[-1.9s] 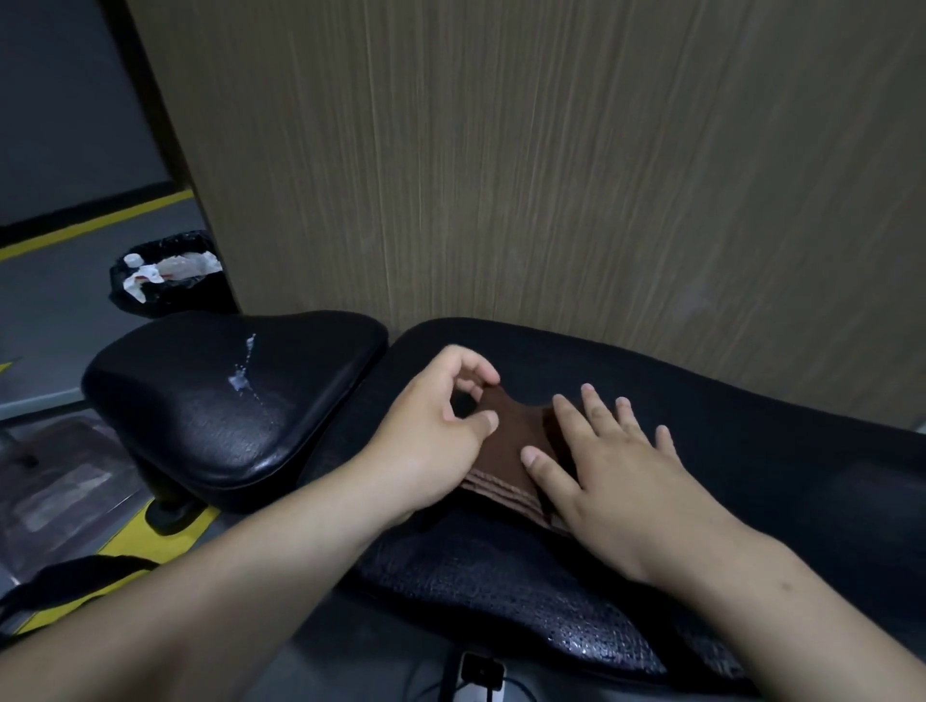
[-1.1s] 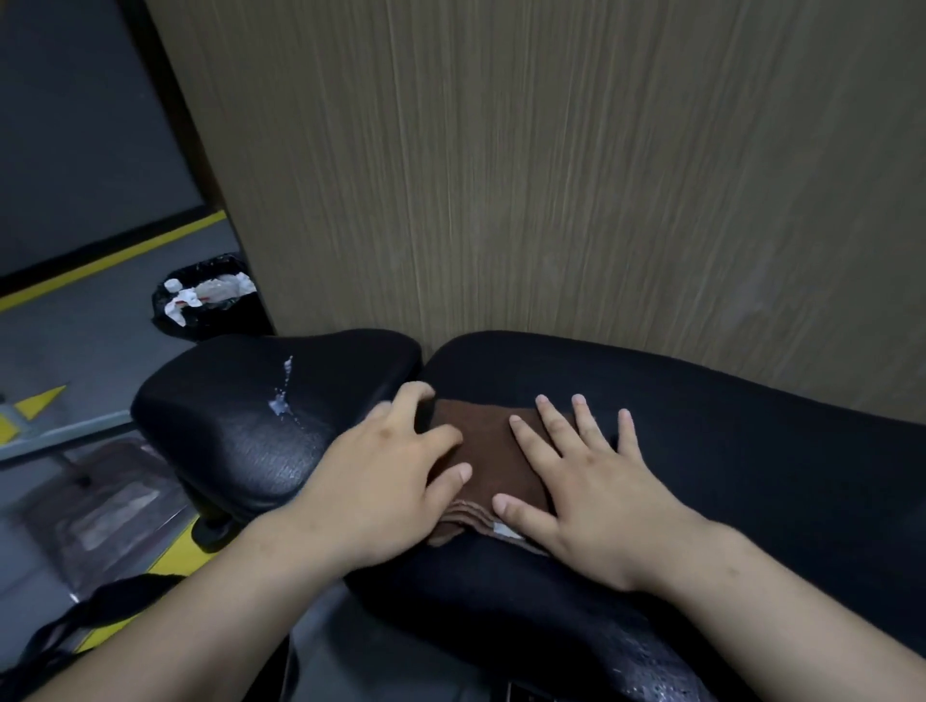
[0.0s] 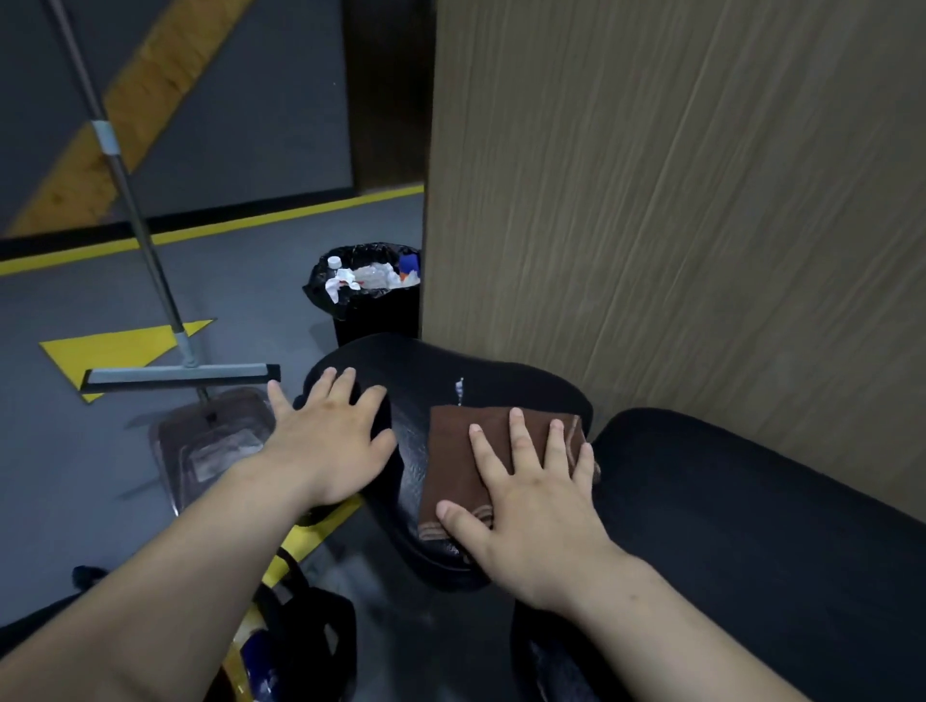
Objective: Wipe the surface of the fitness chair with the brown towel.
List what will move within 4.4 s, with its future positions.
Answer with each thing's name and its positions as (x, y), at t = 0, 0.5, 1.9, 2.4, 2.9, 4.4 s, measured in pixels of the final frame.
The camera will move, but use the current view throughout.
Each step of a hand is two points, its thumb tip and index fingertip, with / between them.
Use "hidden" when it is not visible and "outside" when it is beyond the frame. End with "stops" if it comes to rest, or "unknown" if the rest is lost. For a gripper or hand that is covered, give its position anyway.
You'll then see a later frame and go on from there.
brown towel: (499, 466) (441, 388) (462, 466) (452, 391) (385, 356) (483, 365)
left hand: (389, 419)/(383, 377) (363, 399)/(361, 358) (374, 411)/(372, 379) (334, 414)/(342, 375) (333, 404)/(320, 344) (411, 421)/(345, 356)
right hand: (444, 500)/(476, 417) (378, 406)/(414, 357) (418, 507)/(423, 418) (423, 415)/(418, 362) (369, 374)/(365, 331) (467, 364)/(486, 346)

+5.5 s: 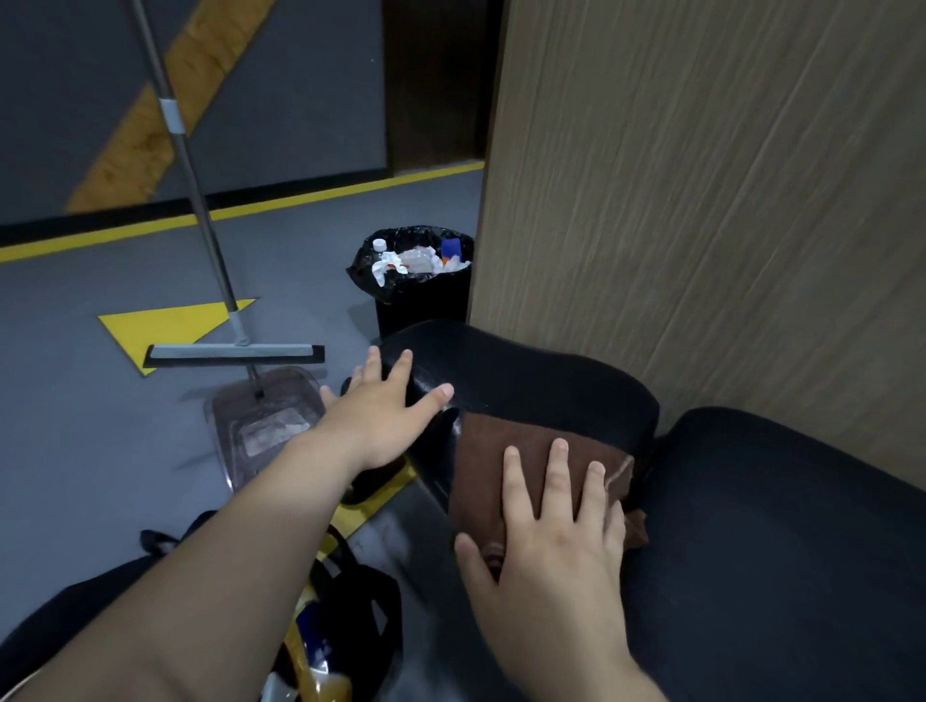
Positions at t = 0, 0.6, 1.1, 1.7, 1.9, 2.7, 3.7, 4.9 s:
brown towel: (532, 485) (461, 412) (427, 345) (407, 357) (416, 360) (443, 329) (547, 404) (551, 411)
left hand: (451, 385)/(408, 346) (379, 372)/(385, 344) (326, 342)/(326, 326) (348, 341)/(349, 333) (362, 342)/(362, 333) (443, 373)/(404, 326) (447, 372)/(426, 341) (513, 398)/(523, 371)
right hand: (462, 534)/(512, 468) (396, 427)/(431, 359) (360, 368)/(370, 336) (360, 321)/(368, 342) (383, 359)/(372, 330) (429, 347)/(423, 308) (484, 443)/(524, 374) (510, 433)/(556, 372)

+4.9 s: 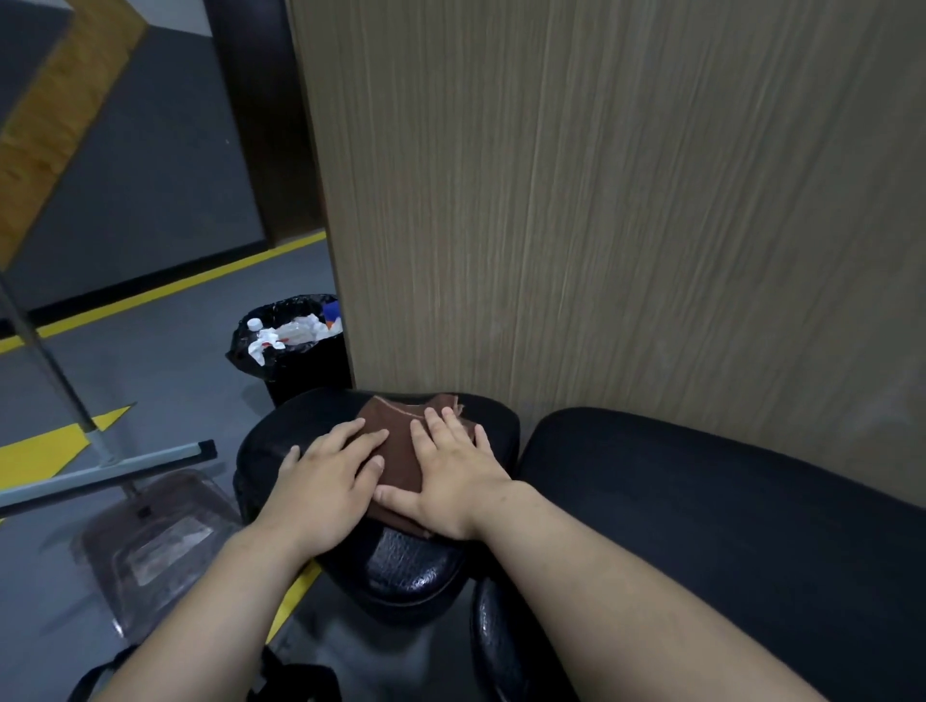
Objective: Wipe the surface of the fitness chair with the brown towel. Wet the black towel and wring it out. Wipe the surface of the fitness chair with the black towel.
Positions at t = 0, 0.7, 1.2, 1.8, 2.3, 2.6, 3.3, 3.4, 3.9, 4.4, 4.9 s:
brown towel: (405, 456) (507, 516) hidden hidden hidden hidden hidden hidden hidden hidden hidden
left hand: (378, 451)/(387, 423) (823, 700)/(733, 568) unknown
right hand: (375, 486)/(417, 415) outside/(904, 571) unknown

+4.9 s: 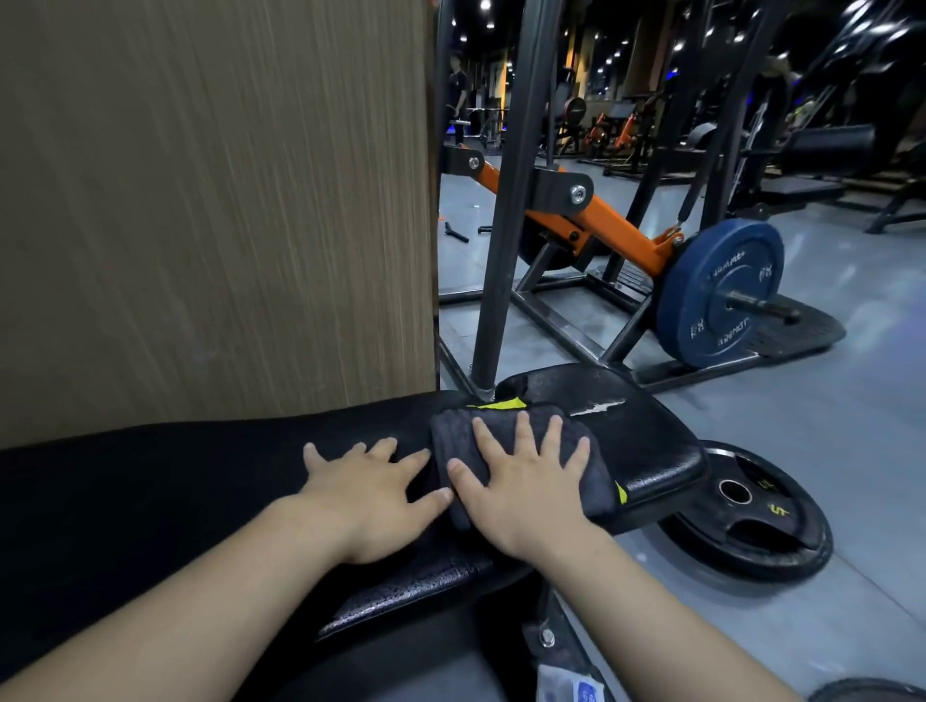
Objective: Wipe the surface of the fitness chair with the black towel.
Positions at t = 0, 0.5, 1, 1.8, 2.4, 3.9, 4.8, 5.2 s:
black towel with yellow lining: (521, 463) (597, 438) (621, 428) (549, 395) (594, 414) (589, 447) (591, 392) (607, 434)
left hand: (452, 487)/(428, 442) (463, 540)/(432, 447) (464, 538)/(433, 447) (464, 535)/(432, 445) (463, 535)/(432, 446) (466, 532)/(432, 446) (555, 486)/(503, 427) (554, 486)/(501, 427)
right hand: (455, 458)/(479, 411) (587, 443)/(577, 401) (558, 444)/(583, 390) (504, 397)/(538, 367) (578, 413)/(584, 382) (546, 444)/(540, 395) (568, 387)/(566, 364) (617, 444)/(566, 427)

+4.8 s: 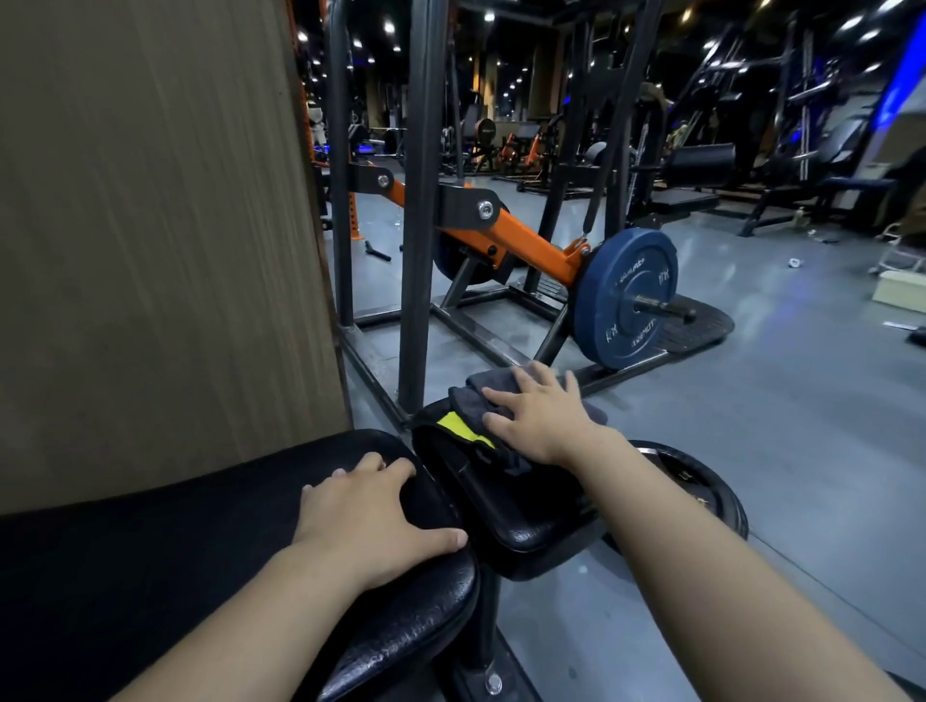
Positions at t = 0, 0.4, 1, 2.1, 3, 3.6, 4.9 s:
black towel with yellow lining: (509, 415) (524, 464) (486, 455) (447, 418) (505, 407) (568, 453) (496, 472)
left hand: (473, 533)/(417, 468) (472, 534)/(415, 468) (472, 532)/(417, 467) (476, 530)/(423, 458) (469, 530)/(416, 452) (466, 528)/(416, 460) (411, 500)/(374, 445)
right hand: (484, 413)/(483, 387) (536, 474)/(483, 460) (455, 486)/(455, 411) (406, 413)/(430, 384) (473, 393)/(496, 366) (542, 438)/(560, 391) (444, 461)/(467, 405)

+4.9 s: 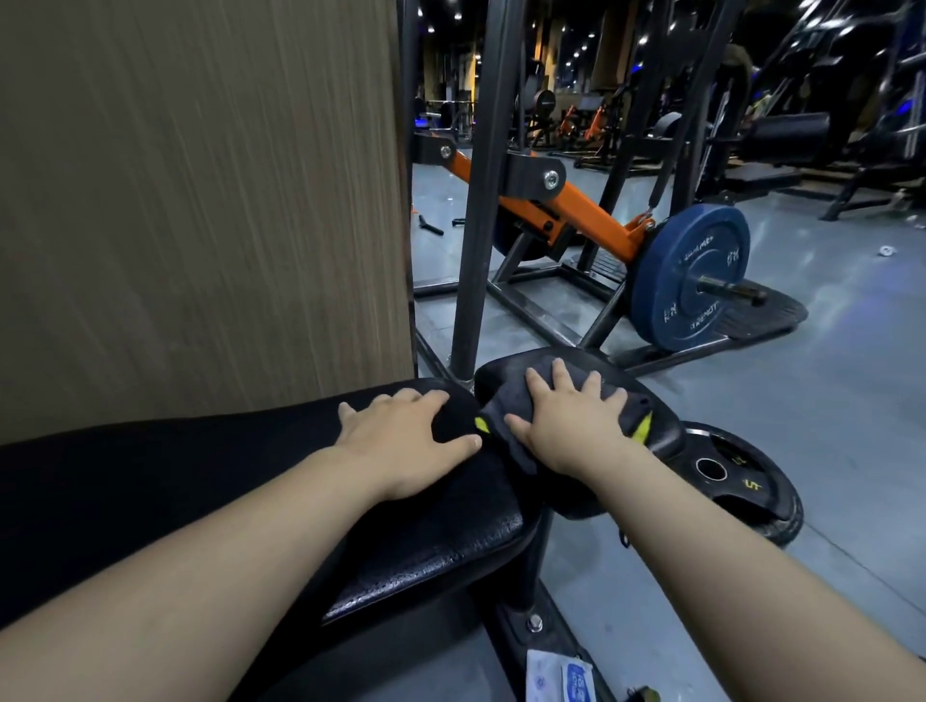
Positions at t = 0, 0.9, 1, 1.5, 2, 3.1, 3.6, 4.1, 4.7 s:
black towel with yellow lining: (557, 423) (542, 414) (564, 444) (462, 512) (442, 461) (358, 531) (320, 425) (255, 549) (177, 593)
left hand: (485, 432)/(449, 387) (442, 493)/(401, 420) (439, 490)/(398, 420) (342, 503)/(325, 446) (335, 537)/(314, 449) (155, 577)/(145, 491) (150, 573)/(142, 492) (115, 599)/(109, 508) outside
right hand: (509, 408)/(532, 361) (501, 408)/(504, 373) (520, 437)/(518, 396) (433, 503)/(393, 468) (371, 467)/(390, 402) (262, 554)/(300, 455) (250, 428)/(281, 383) (148, 579)/(214, 474) (33, 633)/(139, 492)

